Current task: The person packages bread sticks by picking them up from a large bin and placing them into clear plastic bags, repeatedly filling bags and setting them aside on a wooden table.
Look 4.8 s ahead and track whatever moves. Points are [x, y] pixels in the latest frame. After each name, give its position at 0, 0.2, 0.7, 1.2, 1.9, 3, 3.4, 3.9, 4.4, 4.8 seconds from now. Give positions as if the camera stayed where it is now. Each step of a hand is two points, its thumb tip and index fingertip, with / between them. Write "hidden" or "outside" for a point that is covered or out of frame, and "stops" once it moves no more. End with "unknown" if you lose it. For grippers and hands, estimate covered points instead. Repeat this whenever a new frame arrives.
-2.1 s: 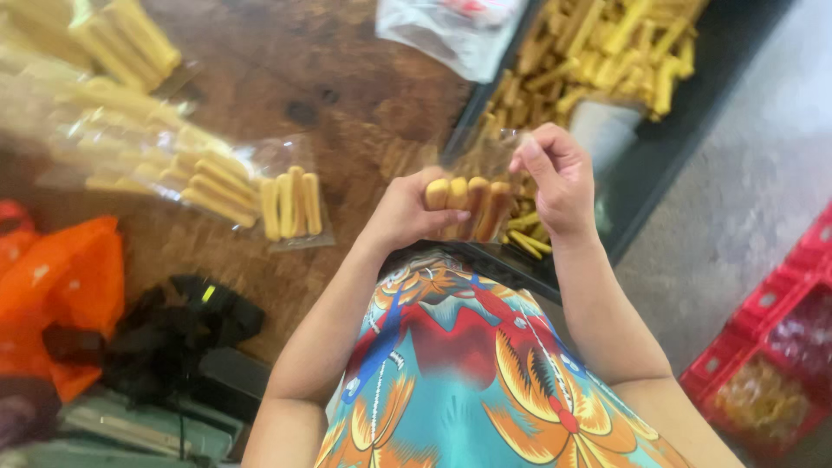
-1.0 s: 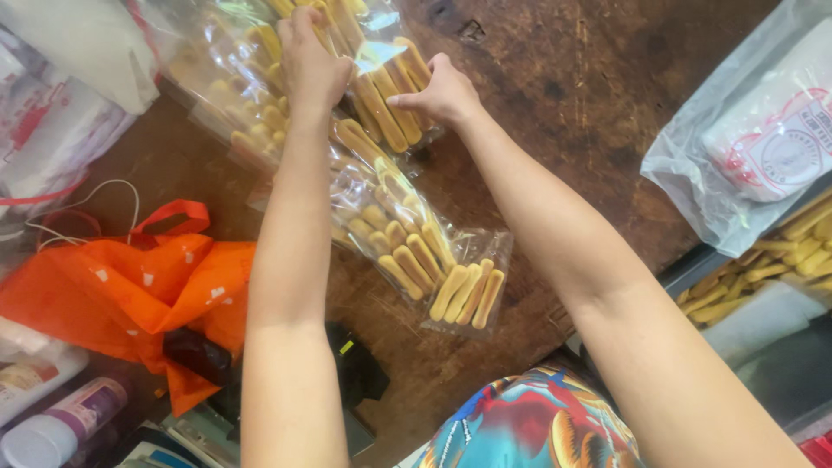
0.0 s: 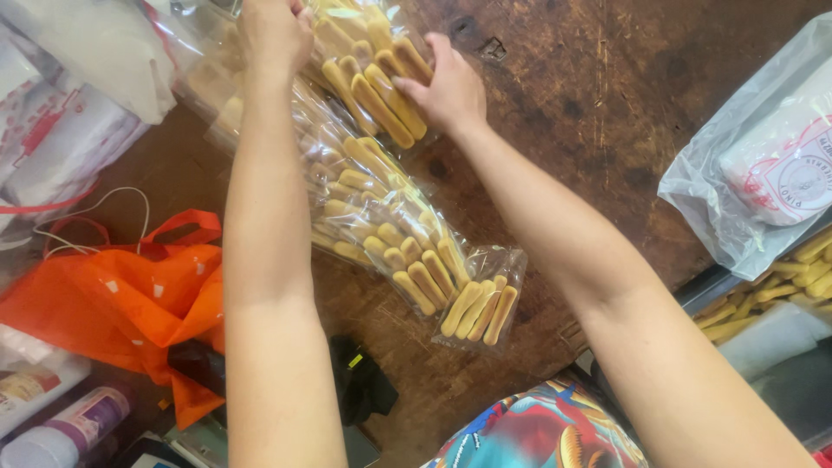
clear bag of bread sticks: [390, 78] [381, 87] [383, 143] stops
clear plastic bag: hidden hidden hidden hidden [768, 379] outside outside outside [710, 459] outside
bunch of bread sticks: hidden hidden hidden hidden hidden hidden hidden [723, 321] [713, 308] [767, 446]
left hand: [305, 15]/[297, 19] [286, 19]/[288, 16] [388, 123]/[391, 68] [517, 235]/[513, 204] outside outside outside outside/[735, 447] outside/[672, 451] outside
right hand: [398, 88]/[418, 53] [392, 105]/[410, 63] [531, 212]/[536, 177] [697, 415]/[710, 410] [721, 391]/[725, 395] outside outside [689, 336]/[700, 316] [683, 308]/[706, 308] [748, 442]/[737, 425]

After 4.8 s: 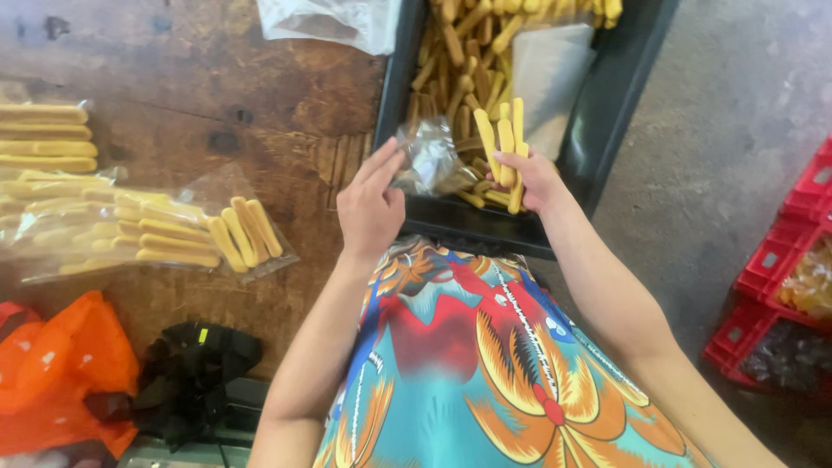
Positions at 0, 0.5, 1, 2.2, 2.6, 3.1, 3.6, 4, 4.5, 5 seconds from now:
clear plastic bag: [432, 156] [481, 168] [469, 180] [510, 199] [449, 169] [158, 105] [56, 126] [84, 126] stops
clear plastic bag: hidden hidden hidden hidden hidden hidden hidden hidden [550, 80] [543, 101]
bunch of bread sticks: [506, 149] [495, 193] [495, 203] [507, 213] [448, 183] [162, 108] [65, 127] [89, 126] stops
left hand: [388, 185]/[400, 153] [469, 181]/[488, 141] [449, 209]/[471, 164] [513, 243]/[510, 192] [434, 187]/[416, 179] [104, 94]/[101, 101] [14, 151]/outside [18, 168]/outside [330, 202]/[310, 176] [402, 197]/[393, 168]
right hand: [497, 157]/[494, 149] [491, 225]/[512, 185] [507, 201]/[496, 179] [675, 152]/[644, 168] [456, 199]/[444, 182] [418, 175]/[418, 152] [435, 189]/[440, 170] [468, 198]/[479, 187] [507, 171]/[510, 130] [505, 160]/[510, 160]

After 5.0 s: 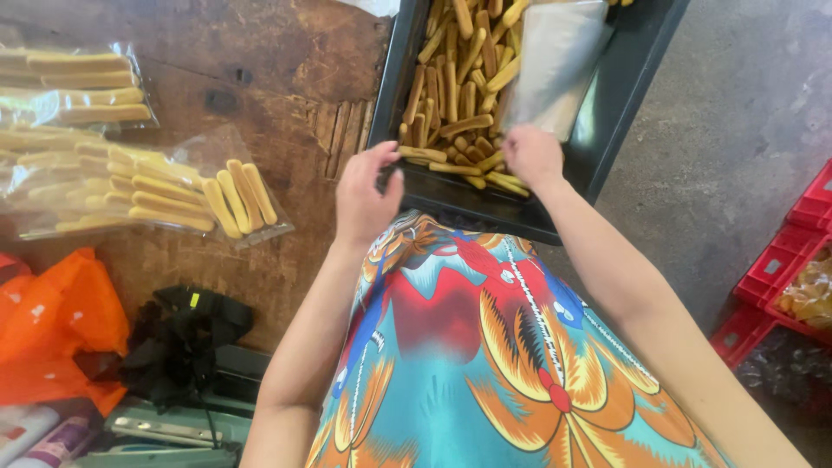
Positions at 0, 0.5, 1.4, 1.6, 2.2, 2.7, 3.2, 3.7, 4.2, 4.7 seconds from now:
clear plastic bag: [549, 88] [481, 161] [472, 155] [475, 130] [394, 104] [425, 104] [462, 122] [484, 118] [472, 166] [466, 142]
bunch of bread sticks: hidden hidden hidden hidden outside [555, 6] [623, 47] [495, 198] [475, 181] [467, 144]
pair of bread sticks: hidden hidden hidden hidden hidden [535, 11] [553, 47] [555, 127] stops
left hand: [397, 170]/[389, 139] [433, 166]/[435, 163] [456, 165]/[437, 168] [451, 146]/[449, 150] [344, 149]/[350, 117] [377, 144]/[386, 113] [414, 142]/[428, 116] [451, 158]/[477, 115] [447, 183]/[474, 146] [462, 149]/[446, 100]
right hand: [506, 147]/[511, 147] [547, 123]/[553, 122] [476, 160]/[492, 170] [492, 142]/[504, 145] outside [533, 25]/[566, 1] [602, 36]/[606, 35] [485, 202]/[471, 193] [499, 156]/[458, 179] [468, 184]/[487, 170]

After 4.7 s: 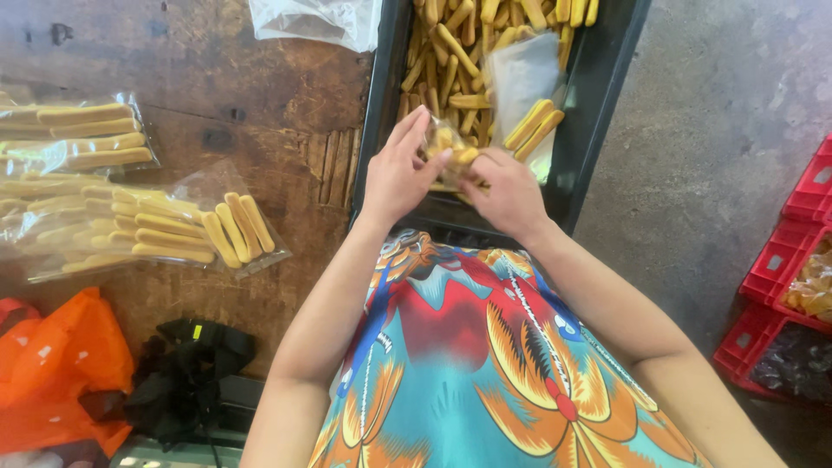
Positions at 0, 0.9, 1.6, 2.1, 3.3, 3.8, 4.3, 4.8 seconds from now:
clear plastic bag: [449, 149] [466, 227] [449, 164] [440, 179] [437, 177] [382, 167] [95, 133] [114, 127]
bunch of bread sticks: [450, 151] [466, 224] [448, 171] [442, 184] [438, 186] [385, 177] [107, 132] [121, 127]
left hand: [446, 157]/[425, 112] [462, 267]/[490, 194] [444, 166]/[437, 146] [374, 130]/[390, 123] [434, 165]/[426, 155] [346, 141]/[347, 141] [39, 130]/[19, 142] [149, 131]/[122, 93]
right hand: [455, 189]/[473, 174] [500, 234]/[520, 231] [462, 187]/[451, 174] [472, 192]/[458, 176] [453, 203]/[444, 181] [434, 201]/[432, 191] [428, 189]/[431, 182] [438, 207]/[443, 197]

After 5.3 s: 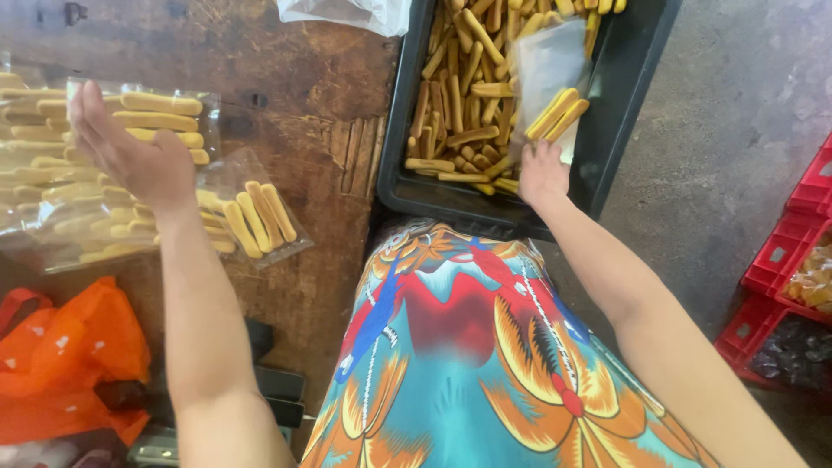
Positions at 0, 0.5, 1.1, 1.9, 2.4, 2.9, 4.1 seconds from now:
clear plastic bag: [549, 88] [534, 119] [513, 174] [508, 167] [520, 169] [495, 169] [424, 146]
left hand: [140, 142]/[95, 81] [364, 182]/[336, 148] [473, 175]/[471, 167] [462, 174]/[454, 184] [509, 208]/[495, 204] [475, 193]/[484, 193] [388, 186]/[392, 157]
right hand: [525, 170]/[530, 148] [523, 146]/[539, 153] [571, 147]/[573, 149] [591, 121]/[589, 128] [499, 204]/[497, 192] [512, 156]/[523, 153] [461, 24]/[475, 15]

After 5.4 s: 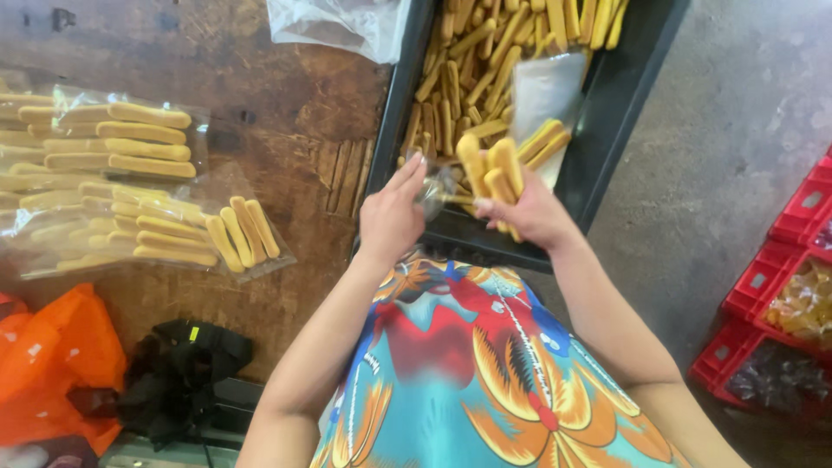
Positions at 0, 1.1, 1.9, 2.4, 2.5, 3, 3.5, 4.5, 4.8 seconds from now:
clear plastic bag: [437, 190] [464, 218] [483, 224] [467, 203] [459, 210] [306, 156] [177, 136] stops
clear plastic bag: hidden hidden hidden hidden hidden hidden [532, 121] [517, 172] [508, 189]
bunch of bread sticks: [494, 179] [471, 248] [478, 223] [462, 216] [458, 220] [314, 156] [184, 136] stops
left hand: [411, 206]/[427, 169] [441, 237]/[467, 198] [460, 219]/[430, 150] [461, 230]/[455, 190] [448, 203]/[448, 186] [268, 133]/[264, 136] [19, 151]/outside [416, 199]/[406, 176] [448, 204]/[442, 180]
right hand: [480, 203]/[482, 165] [467, 215]/[449, 219] [511, 194]/[531, 204] [488, 216]/[465, 196] [467, 224]/[454, 210] [455, 207]/[457, 178] [465, 212]/[472, 199] [533, 144]/[550, 143] [507, 179]/[515, 190]

